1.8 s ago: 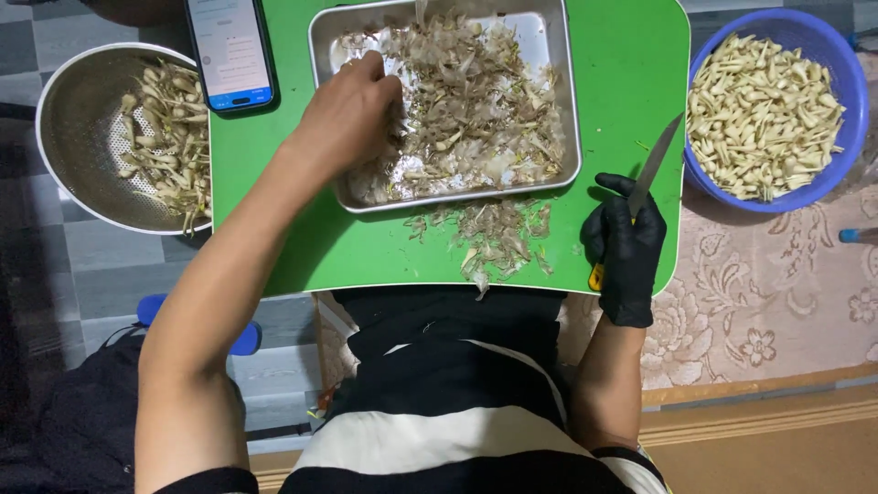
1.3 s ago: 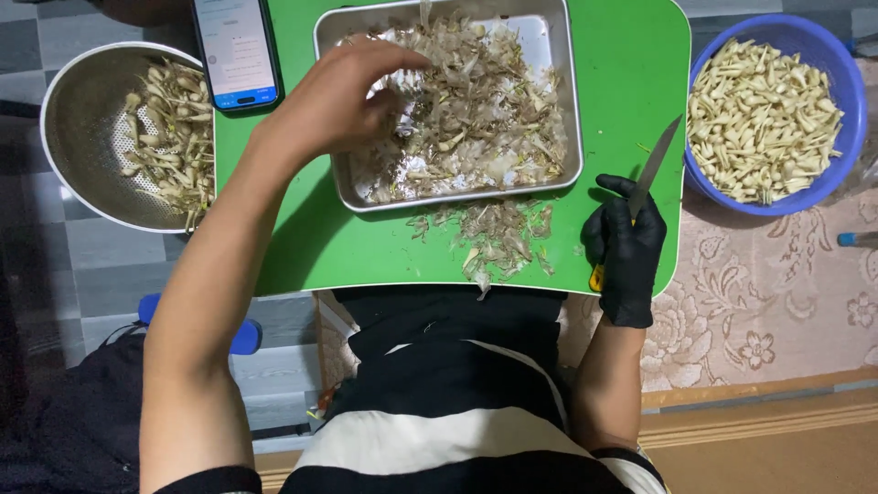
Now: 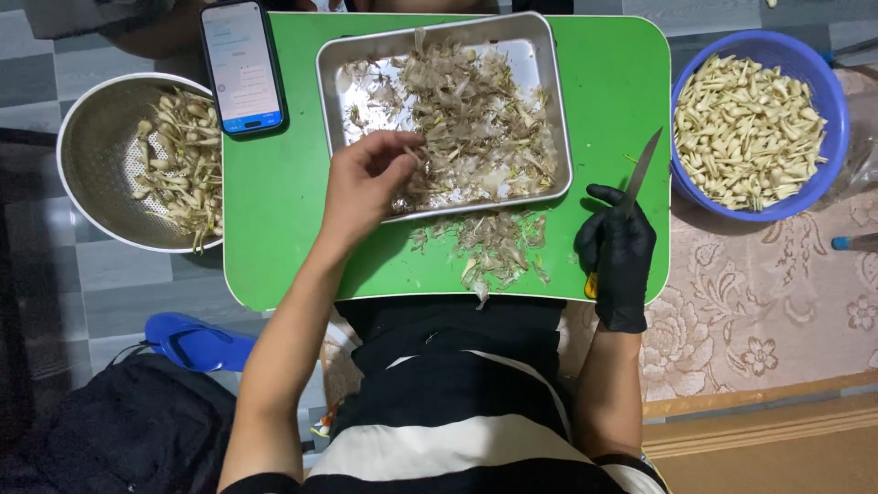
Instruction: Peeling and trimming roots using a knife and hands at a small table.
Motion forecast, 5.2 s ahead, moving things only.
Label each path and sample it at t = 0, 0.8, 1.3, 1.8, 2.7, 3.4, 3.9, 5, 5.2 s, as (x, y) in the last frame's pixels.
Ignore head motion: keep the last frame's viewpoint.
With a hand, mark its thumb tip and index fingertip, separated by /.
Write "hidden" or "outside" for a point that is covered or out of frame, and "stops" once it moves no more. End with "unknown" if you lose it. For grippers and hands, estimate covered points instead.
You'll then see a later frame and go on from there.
knife with yellow handle: (624, 211) (461, 280) (459, 284) (453, 280) (478, 289) (471, 291) (450, 296) (477, 289) (474, 293)
small pale root bulb with thin stem: (412, 154) (420, 263) (416, 262) (421, 272) (431, 272) (423, 269) (419, 267) (442, 287) (436, 273)
left hand: (419, 164)/(425, 143) (439, 264)/(425, 265) (432, 264)/(417, 268) (437, 272)/(424, 273) (441, 276)/(433, 272) (431, 271)/(423, 271) (423, 269)/(411, 271) (449, 291)/(444, 285) (444, 281)/(446, 269)
right hand: (620, 206)/(599, 192) (464, 296)/(454, 255) (461, 295)/(449, 260) (461, 291)/(456, 267) (473, 293)/(467, 249) (466, 298)/(461, 255) (456, 312)/(448, 270) (464, 288)/(469, 260) (473, 291)/(461, 259)

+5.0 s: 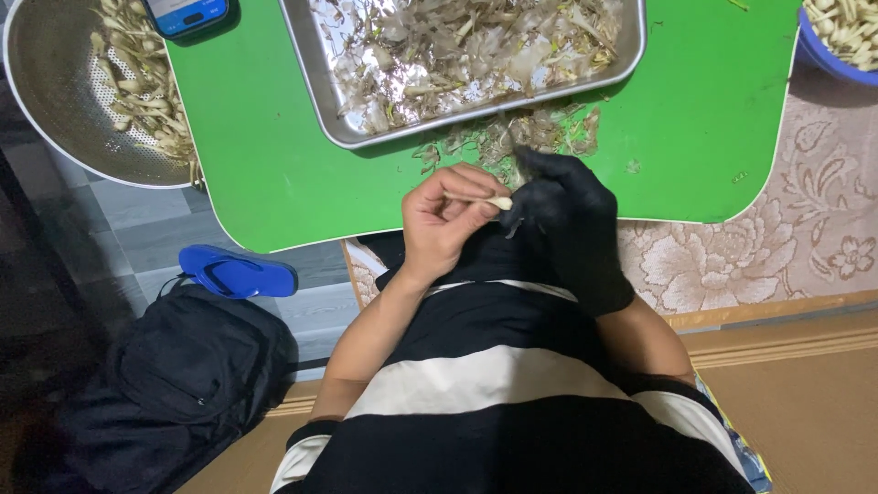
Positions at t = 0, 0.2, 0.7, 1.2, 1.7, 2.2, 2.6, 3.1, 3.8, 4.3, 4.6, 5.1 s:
knife with yellow handle: (532, 199) (529, 207) (503, 214) (521, 225) (526, 221) (497, 212) (508, 212) (499, 209) (532, 206) (522, 209) (558, 206) (527, 204)
small pale root bulb with thin stem: (484, 200) (476, 183) (470, 187) (476, 183) (459, 181) (471, 192) (474, 196) (476, 186) (455, 178) (459, 175) (473, 181) (483, 180)
left hand: (495, 205)/(487, 197) (488, 193)/(489, 176) (486, 197)/(473, 185) (474, 186)/(466, 177) (466, 181)/(458, 175) (479, 196)/(463, 196) (478, 208)/(468, 191) (476, 202)/(464, 202) (442, 179)/(433, 179) (452, 177)/(448, 173) (466, 172)/(461, 164) (496, 178)/(493, 183)
right hand: (514, 198)/(520, 159) (529, 205)/(510, 160) (514, 225)/(494, 179) (516, 229)/(505, 166) (522, 217)/(511, 170) (502, 247)/(497, 164) (513, 226)/(504, 163) (517, 241)/(487, 188) (534, 204)/(530, 138) (528, 209)/(510, 156) (562, 191)/(552, 129) (536, 219)/(515, 165)

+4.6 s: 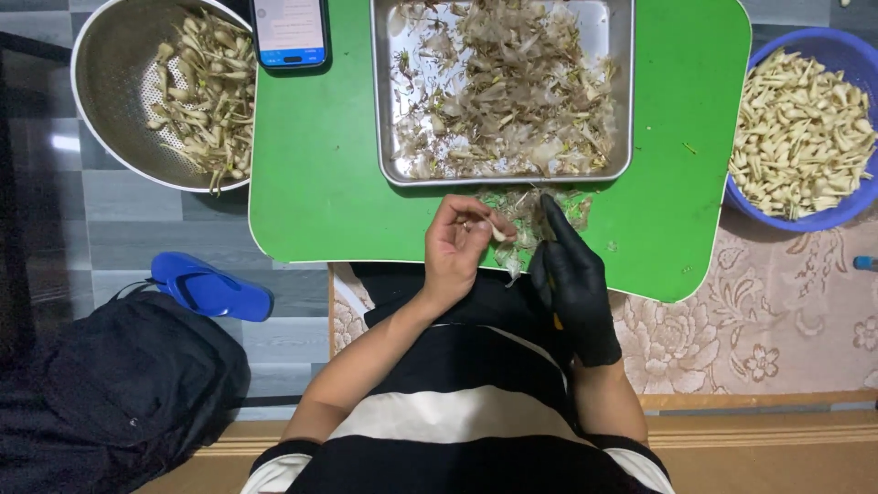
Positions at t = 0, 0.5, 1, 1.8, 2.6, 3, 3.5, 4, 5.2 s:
knife with yellow handle: (549, 257) (526, 252) (529, 252) (526, 261) (559, 250) (623, 234) (668, 221) (659, 223) (636, 163)
small pale root bulb with thin stem: (491, 228) (493, 231) (494, 235) (505, 251) (504, 242) (577, 240) hidden hidden hidden
pale root bulb with loose papery skin: hidden hidden hidden hidden hidden hidden hidden (498, 123) (539, 178)
left hand: (488, 220)/(483, 214) (504, 231)/(500, 235) (510, 239)/(509, 234) (520, 257)/(524, 256) (525, 248)/(508, 234) (525, 252)/(516, 228) (500, 121)/(508, 117) (498, 135)/(495, 127) (483, 122)/(480, 124)
right hand: (553, 246)/(550, 202) (532, 264)/(520, 223) (544, 266)/(527, 233) (532, 274)/(533, 261) (548, 257)/(551, 223) (607, 236)/(600, 234) (690, 195)/(664, 186) (665, 210)/(634, 211) (570, 167)/(575, 169)

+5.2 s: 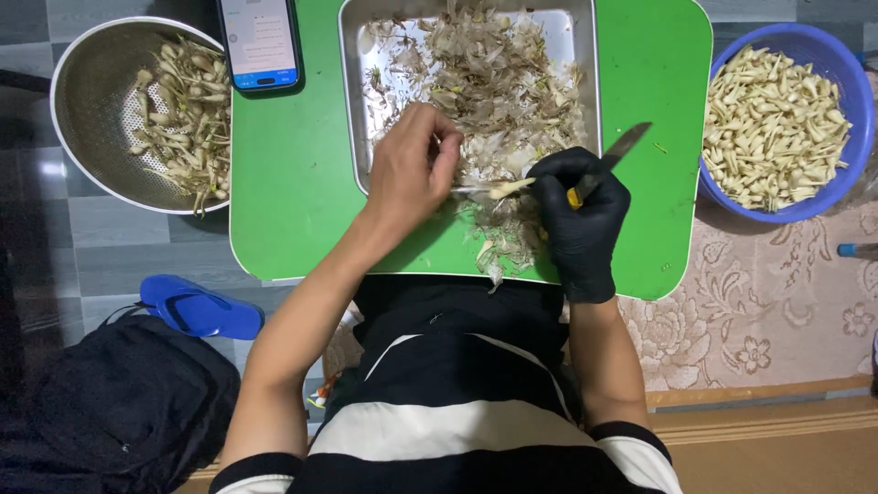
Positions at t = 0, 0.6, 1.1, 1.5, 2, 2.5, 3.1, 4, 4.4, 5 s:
knife with yellow handle: (598, 172) (589, 190) (637, 178) (616, 199) (579, 215) (657, 139) (608, 194) (562, 198) (558, 219) (544, 238)
pale root bulb with loose papery skin: (509, 188) (515, 195) (565, 176) (534, 187) (514, 217) (586, 108) hidden hidden hidden hidden
slender pale root bulb with curved stem: hidden hidden hidden hidden hidden hidden hidden (497, 196) (499, 214) (490, 228)
left hand: (454, 137)/(451, 138) (502, 201)/(500, 198) (485, 217)/(481, 216) (505, 202)/(501, 169) (499, 225)/(510, 212) (403, 140)/(412, 126) (429, 143)/(432, 140) (438, 151)/(442, 143) (484, 213)/(484, 210) (482, 217)/(476, 226)
right hand: (538, 177)/(543, 179) (532, 185)/(536, 192) (605, 159)/(609, 169) (571, 183)/(577, 193) (543, 202)/(542, 214) (615, 130)/(621, 121) (567, 198)/(556, 183) (522, 196)/(510, 184) (510, 220)/(514, 213) (503, 235)/(509, 231)

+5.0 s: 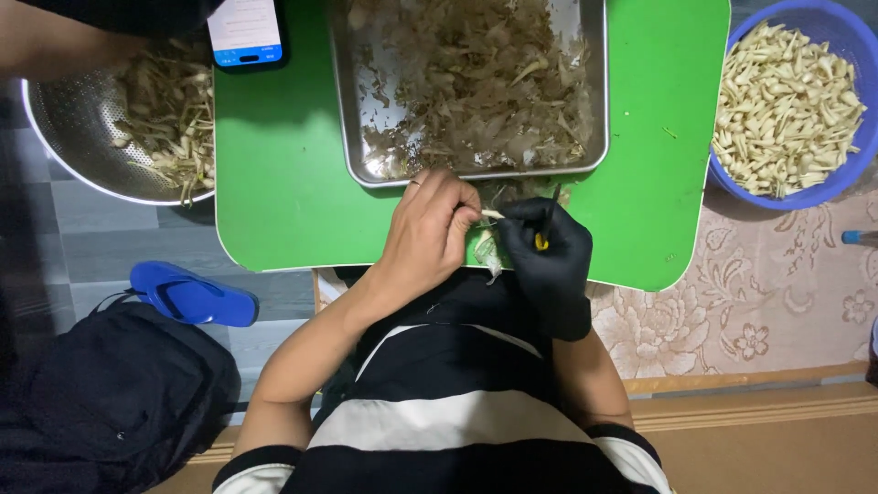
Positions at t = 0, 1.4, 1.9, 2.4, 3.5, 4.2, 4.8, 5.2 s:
knife with yellow handle: (547, 224) (545, 213) (543, 216) (565, 210) (499, 235) (505, 235) (492, 233) (490, 237)
slender pale root bulb with curved stem: (491, 214) (507, 216) (503, 220) (511, 215) (477, 201) (465, 216) (451, 211) (443, 214)
left hand: (483, 203)/(477, 212) (493, 231)/(492, 228) (492, 229)/(489, 229) (484, 210)/(487, 224) (472, 219)/(459, 224) (468, 222)/(458, 225) (469, 221)/(460, 203) (468, 223)/(456, 212)
right hand: (505, 221)/(511, 217) (513, 217)/(509, 199) (509, 223)/(511, 206) (520, 208)/(524, 204) (499, 249)/(490, 200) (510, 239)/(505, 190) (496, 245)/(484, 209) (490, 249)/(479, 211)

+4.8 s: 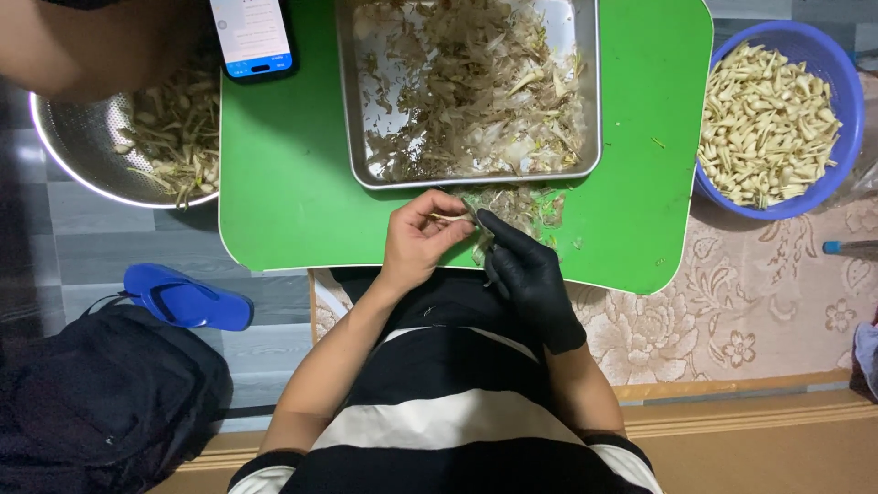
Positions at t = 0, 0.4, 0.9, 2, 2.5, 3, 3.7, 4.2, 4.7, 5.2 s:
knife with yellow handle: (494, 239) (491, 242) (491, 239) (493, 246) (499, 247) (493, 246) (503, 243) (516, 263) (505, 240) (498, 248)
slender pale root bulb with curved stem: (454, 218) (446, 221) (459, 231) (448, 220) (459, 228) (457, 221) (459, 236) (445, 220) (463, 223) (464, 225)
left hand: (471, 227)/(463, 210) (471, 230)/(459, 219) (482, 234)/(473, 234) (472, 226)/(459, 219) (479, 233)/(464, 228) (474, 231)/(469, 216) (482, 242)/(468, 237) (480, 228)/(479, 218) (480, 223)/(471, 207) (481, 230)/(478, 237)
right hand: (497, 251)/(486, 216) (492, 254)/(481, 218) (494, 246)/(490, 228) (494, 254)/(486, 208) (502, 241)/(490, 213) (496, 254)/(483, 210) (513, 241)/(497, 205) (516, 244)/(503, 197) (517, 249)/(503, 204) (506, 258)/(490, 219)

